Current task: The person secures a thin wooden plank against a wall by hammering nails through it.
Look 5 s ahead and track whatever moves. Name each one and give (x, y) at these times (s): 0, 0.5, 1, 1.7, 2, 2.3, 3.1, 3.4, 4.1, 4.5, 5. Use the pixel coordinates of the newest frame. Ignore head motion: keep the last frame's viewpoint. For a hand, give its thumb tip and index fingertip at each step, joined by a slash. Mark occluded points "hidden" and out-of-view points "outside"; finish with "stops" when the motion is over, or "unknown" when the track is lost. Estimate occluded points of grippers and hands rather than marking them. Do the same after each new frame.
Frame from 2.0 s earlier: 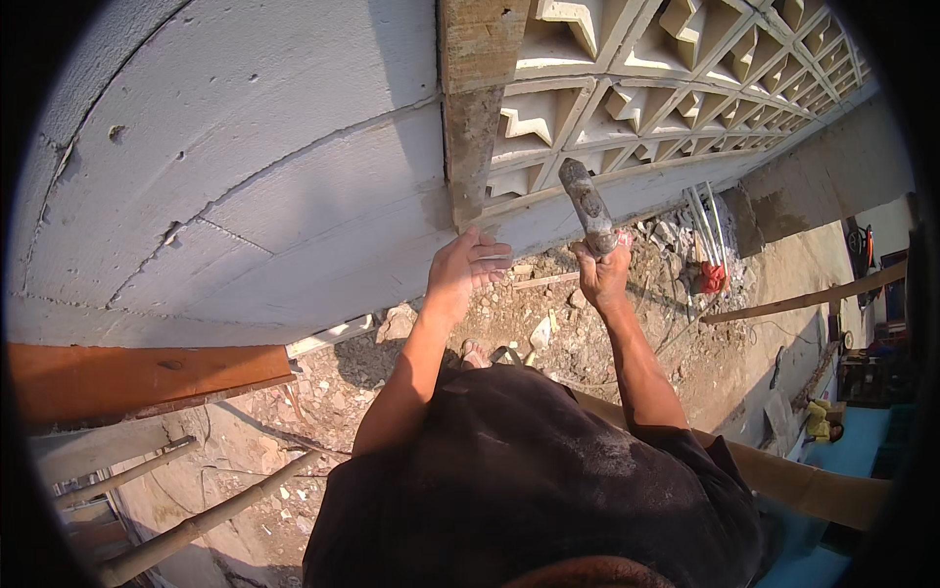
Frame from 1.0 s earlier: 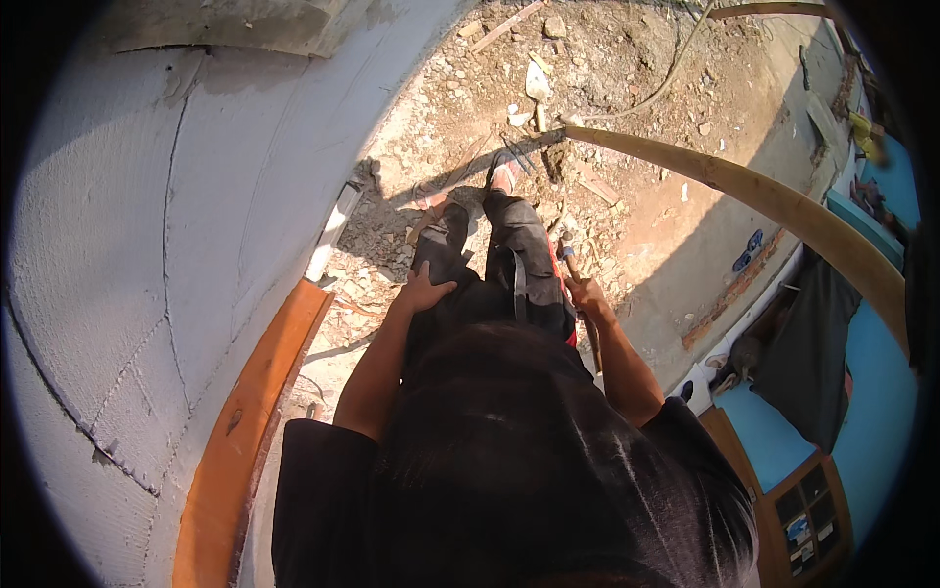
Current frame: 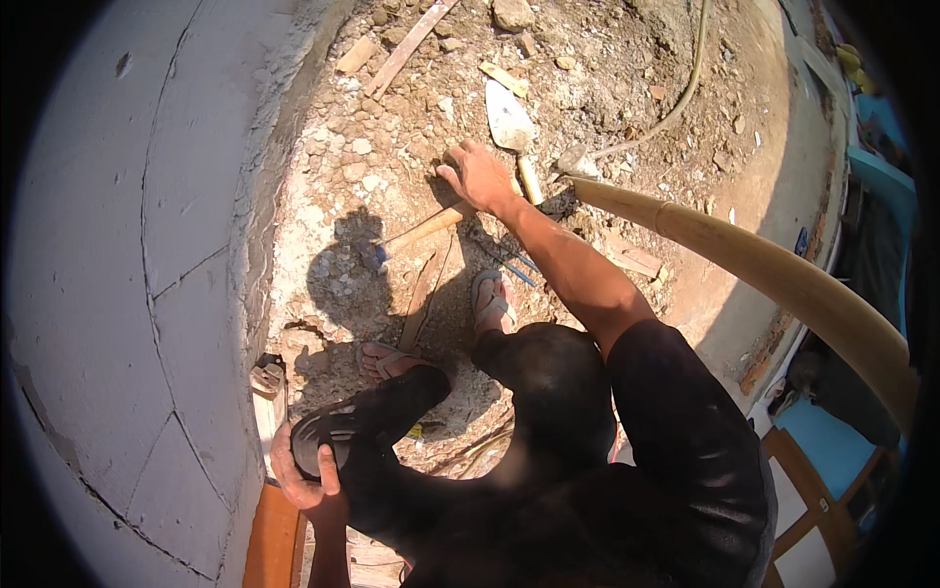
thin wood shim: (504, 78) (508, 53) (370, 250) (333, 283) (365, 301) (369, 303) (400, 287) (419, 320) (409, 263) (401, 247) (396, 298)
left hand: (324, 446)/(288, 425) (288, 372)/(263, 363) (392, 243)/(384, 227) (370, 241)/(360, 219) (375, 248)/(377, 232) (366, 252)/(366, 239) (283, 232)/(280, 219) (285, 230)/(285, 209) (347, 241)/(340, 231) (350, 224)/(344, 225) (318, 268)/(337, 227)
right hand: (447, 169)/(459, 157) (512, 73)/(518, 73) (410, 214)/(405, 195) (405, 224)/(407, 213) (404, 241)/(406, 222) (402, 244)/(404, 222) (399, 230)/(403, 208) (397, 248)/(395, 230) (374, 242)/(382, 216) (378, 215)/(384, 202) (361, 257)/(351, 262)

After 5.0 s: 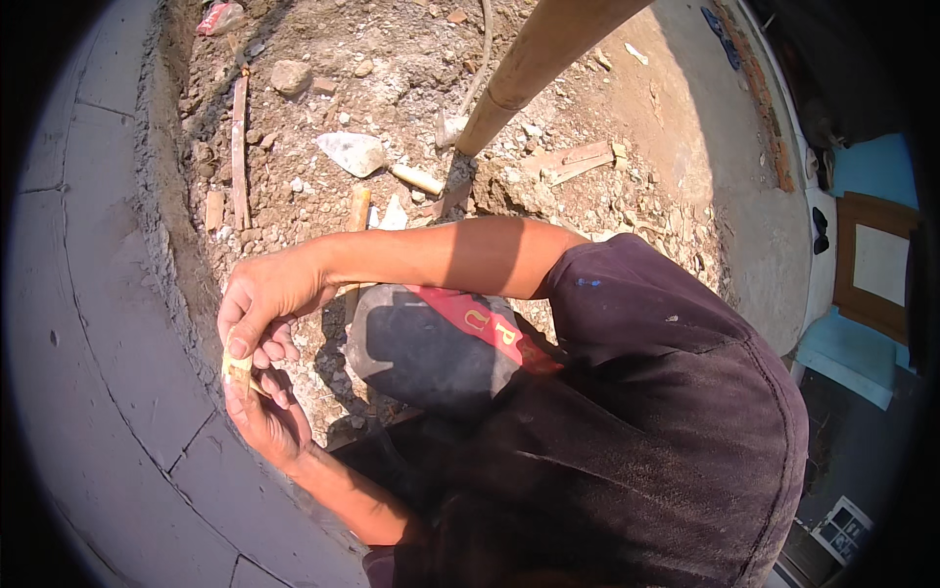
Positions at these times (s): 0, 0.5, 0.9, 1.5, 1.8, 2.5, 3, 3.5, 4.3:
thin wood shim: (237, 367) (239, 289) (244, 281) (192, 532) hidden hidden hidden hidden hidden
thin pointed wood shim: hidden (249, 359) (242, 307) (225, 575) hidden hidden hidden hidden hidden
left hand: (234, 380)/(240, 341) (234, 356)/(245, 336) (250, 321)/(225, 311) (225, 580)/(202, 552) unknown
right hand: (239, 353)/(248, 361) (233, 278)/(248, 286) (246, 278)/(246, 271) (212, 552)/(212, 541) unknown

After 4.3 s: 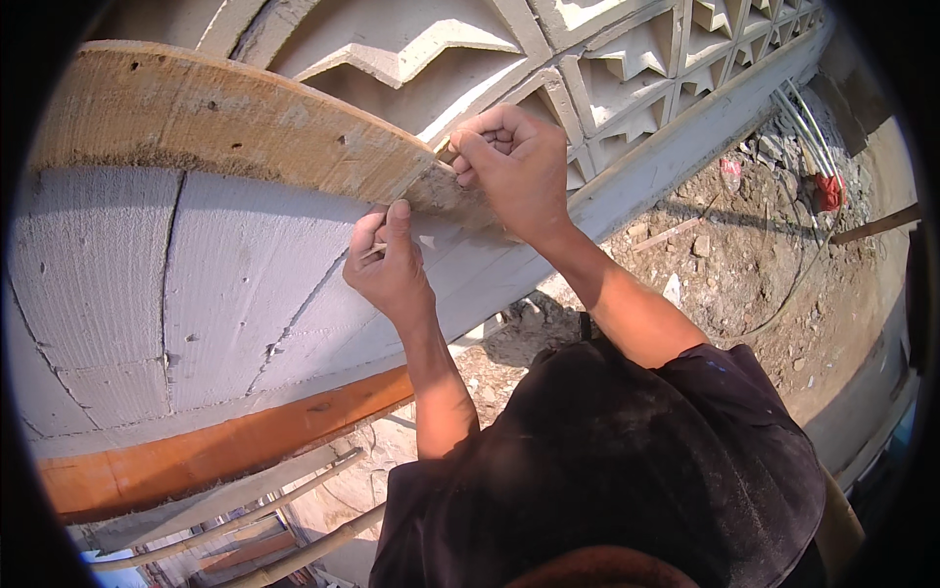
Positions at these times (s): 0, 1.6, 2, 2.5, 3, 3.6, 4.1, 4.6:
ball-peen hammer with wooden handle: (628, 309) (628, 309) (628, 309) (618, 309) (612, 328) (634, 299) (577, 218) (580, 242)
thin pointed wood shim: (373, 254) hidden hidden hidden hidden hidden (370, 221) (371, 234)
left hand: (398, 202)/(401, 220) (433, 164)/(425, 198) (376, 182)/(379, 221) unknown
right hand: (459, 136)/(460, 141) (618, 352)/(616, 360) (616, 362)/(621, 366) (619, 317)/(622, 309) (614, 335)/(619, 336) (623, 304)/(641, 289) (588, 231)/(604, 185) (592, 236)/(606, 185)

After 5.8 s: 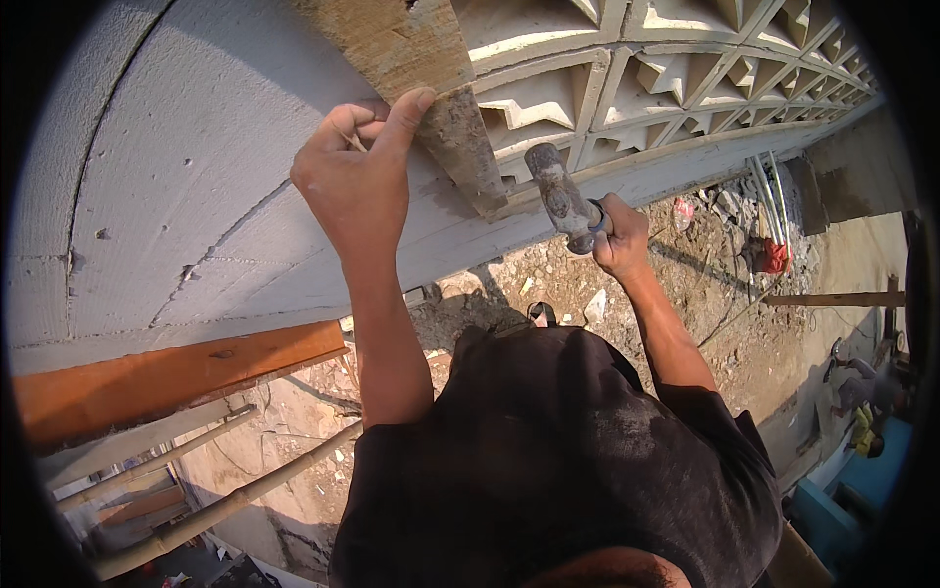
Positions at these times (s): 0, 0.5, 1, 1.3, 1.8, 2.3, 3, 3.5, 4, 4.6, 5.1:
ball-peen hammer with wooden handle: (585, 219) (625, 307) (546, 322) (519, 320) (506, 344) (516, 345) (430, 290) (429, 285) (391, 241) stops
thin pointed wood shim: (357, 140) (379, 206) (438, 289) (437, 330) (436, 334) (450, 345) (459, 297) (466, 263) (494, 92) (471, 89) (468, 90)
left hand: (421, 92)/(391, 130) (372, 202)/(402, 181) (420, 271)/(456, 267) (436, 326)/(442, 313) (420, 302)/(441, 296) (442, 358)/(452, 336) (459, 294)/(469, 264) (459, 272)/(450, 222) (392, 204)/(375, 168) (401, 199)/(379, 163) (408, 198)/(388, 166)
right hand: (580, 222)/(596, 213) (609, 315)/(607, 333) (477, 336)/(482, 329) (442, 334)/(451, 347) (430, 347)/(439, 353) (455, 361)/(465, 364) (438, 332)/(451, 300) (453, 269)/(445, 255) (520, 98)/(516, 84) (492, 95)/(501, 91) (489, 95)/(498, 95)

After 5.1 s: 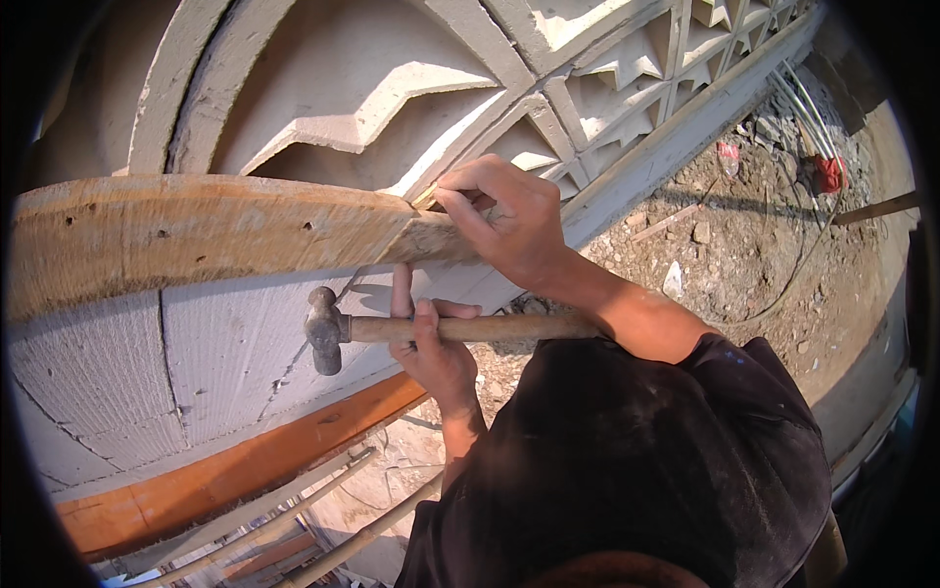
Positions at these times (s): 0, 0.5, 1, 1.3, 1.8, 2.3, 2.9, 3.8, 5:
ball-peen hammer with wooden handle: (433, 328) (438, 334) (438, 332) (439, 331) (440, 322) (435, 349) (550, 365) (622, 228) (587, 212)
left hand: (421, 302)/(401, 267) (428, 304)/(410, 269) (428, 303)/(411, 267) (431, 304)/(417, 267) (439, 297)/(420, 258) (452, 325)/(452, 310) (544, 411)/(537, 378) (471, 214)/(477, 239) (465, 227)/(423, 241)
right hand: (447, 193)/(453, 190) (451, 197)/(456, 189) (453, 200)/(453, 194) (447, 206)/(444, 200) (450, 206)/(446, 195) (504, 369)/(502, 332) (543, 397)/(556, 386) (598, 259)/(612, 244) (597, 184)/(616, 173)

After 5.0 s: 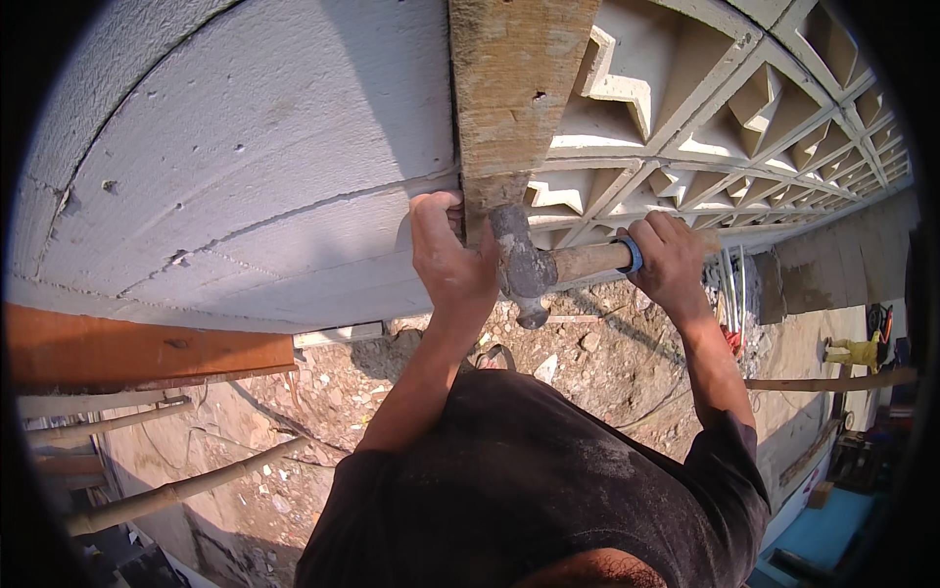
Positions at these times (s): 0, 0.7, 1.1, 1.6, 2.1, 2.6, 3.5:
ball-peen hammer with wooden handle: (595, 260) (611, 322) (599, 318) (605, 252) (605, 294) (607, 257) (578, 392)
left hand: (497, 213)/(460, 199) (499, 209)/(463, 200) (497, 210)/(460, 201) (498, 212)/(460, 201) (501, 209)/(463, 201) (497, 206)/(461, 195) (494, 175)/(457, 185)
right hand: (614, 244)/(636, 244) (626, 270)/(640, 263) (623, 264)/(634, 253) (626, 246)/(638, 239) (626, 255)/(633, 247) (622, 247)/(626, 240) (550, 394)/(550, 397)

